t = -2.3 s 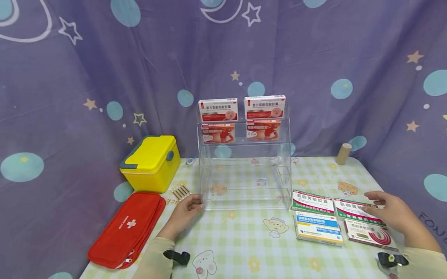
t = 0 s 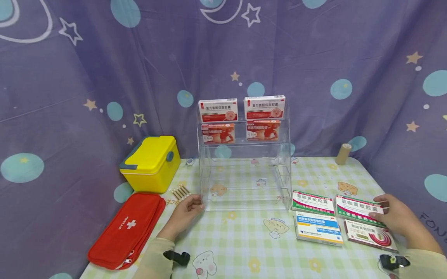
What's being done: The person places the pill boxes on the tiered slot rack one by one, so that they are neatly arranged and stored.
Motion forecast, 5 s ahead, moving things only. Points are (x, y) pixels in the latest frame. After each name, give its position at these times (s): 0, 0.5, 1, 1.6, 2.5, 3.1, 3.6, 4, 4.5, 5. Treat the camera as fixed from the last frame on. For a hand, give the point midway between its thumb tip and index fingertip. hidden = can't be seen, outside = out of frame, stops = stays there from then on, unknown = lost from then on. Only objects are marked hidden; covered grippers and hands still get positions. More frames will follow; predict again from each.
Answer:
white pill box with green and red stripes: (360, 209) (359, 205) (359, 203) (359, 181) (259, 149) (225, 151) (221, 156) stops
right hand: (368, 208) (369, 202) (370, 197) (373, 182) (271, 146) (235, 147) (230, 149) (231, 150) (242, 150) (293, 161)

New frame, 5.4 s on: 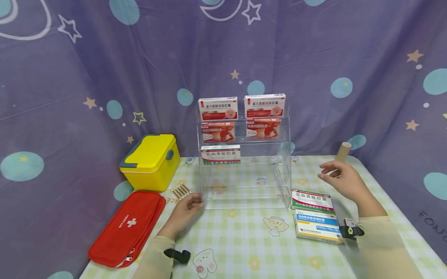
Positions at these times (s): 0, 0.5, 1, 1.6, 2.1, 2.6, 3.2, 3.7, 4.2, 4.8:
white pill box with green and red stripes: (312, 201) (312, 201) (312, 201) (313, 202) (313, 201) (314, 196) (321, 190) (331, 151) (285, 133) (264, 149)
right hand: (314, 172) (319, 193) (321, 199) (320, 201) (321, 201) (322, 193) (331, 188) (346, 157) (303, 133) (274, 143)

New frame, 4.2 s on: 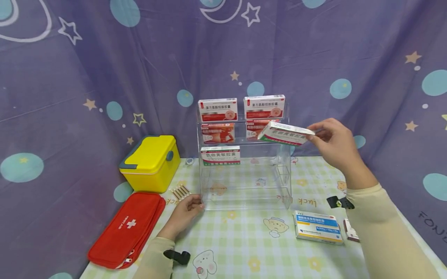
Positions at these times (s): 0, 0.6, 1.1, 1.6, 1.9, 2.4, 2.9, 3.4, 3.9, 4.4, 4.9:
white pill box with green and red stripes: (285, 134) (263, 150) (263, 154) stops
white pill box with maroon arcs: (351, 231) (351, 231) (351, 231) (351, 231) (351, 231) (351, 231) (351, 231) (351, 231) (371, 233) (372, 228) (368, 212)
right hand: (303, 134) (274, 143) (272, 148) (273, 148) (273, 148) (294, 155) (348, 198) (368, 228) (374, 233) (373, 223) (376, 209)

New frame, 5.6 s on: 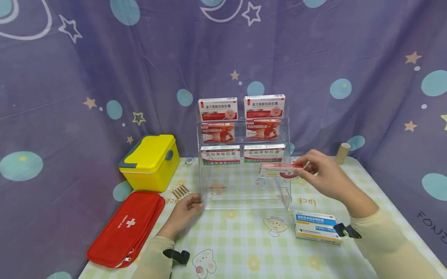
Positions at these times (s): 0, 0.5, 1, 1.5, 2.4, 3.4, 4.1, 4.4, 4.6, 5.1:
white pill box with maroon arcs: (281, 170) (232, 174) (220, 179) stops
right hand: (290, 169) (238, 170) (227, 175) (226, 176) (254, 179) (325, 220) (327, 223) (324, 217) (325, 215) (328, 210)

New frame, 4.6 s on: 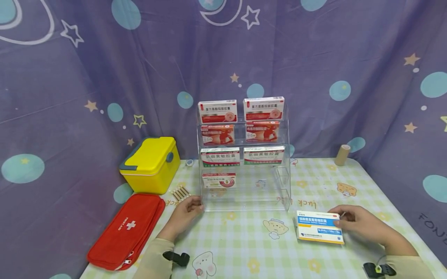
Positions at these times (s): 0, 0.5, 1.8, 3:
white, blue and yellow pill box: (320, 226) (318, 223) (265, 169) hidden
right hand: (325, 217) (328, 211) (276, 165) unknown

